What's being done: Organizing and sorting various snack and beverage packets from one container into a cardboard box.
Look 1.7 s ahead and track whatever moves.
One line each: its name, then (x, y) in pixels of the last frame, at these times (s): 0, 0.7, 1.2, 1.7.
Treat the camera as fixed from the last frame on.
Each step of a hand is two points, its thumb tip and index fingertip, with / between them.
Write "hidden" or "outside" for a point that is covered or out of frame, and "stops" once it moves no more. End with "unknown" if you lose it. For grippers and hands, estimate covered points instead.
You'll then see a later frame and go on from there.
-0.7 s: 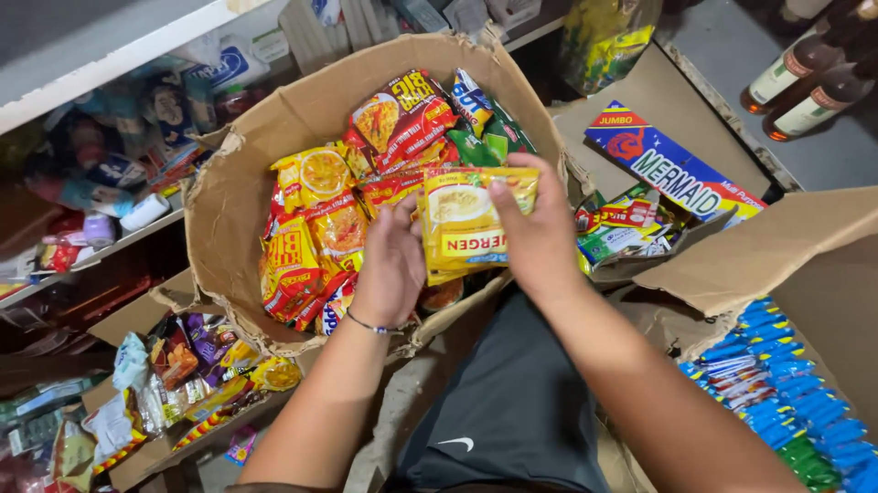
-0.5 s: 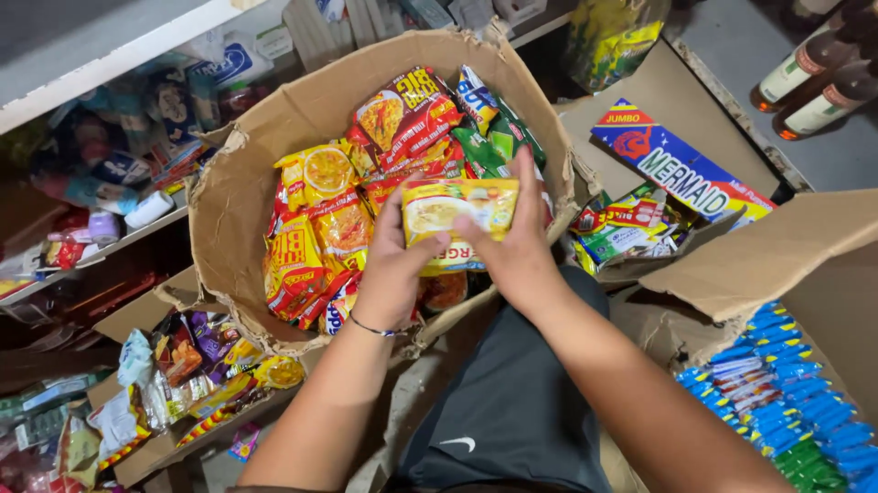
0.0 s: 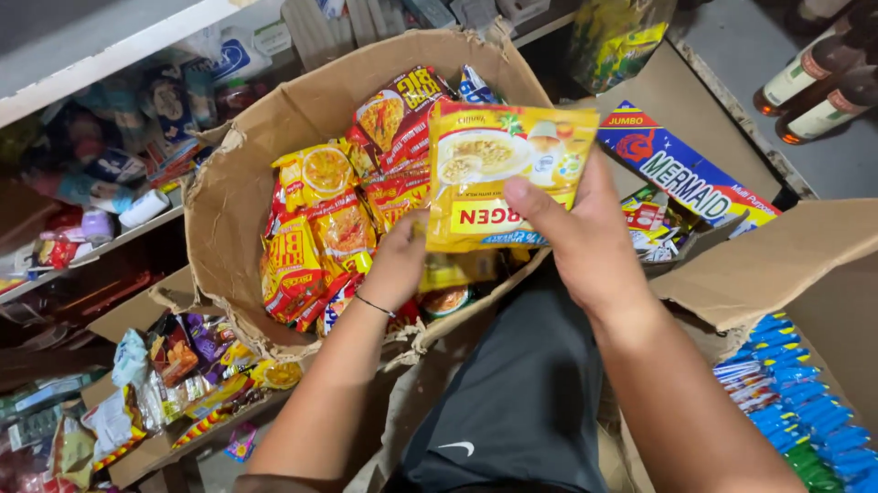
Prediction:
stack of yellow Energen sachets: (505, 175) (705, 278) outside outside
left hand: (433, 232)/(443, 218) (688, 344)/(651, 213) outside/(825, 429) (751, 477)/(756, 463)
right hand: (512, 184)/(532, 128) (704, 351)/(823, 207) outside outside

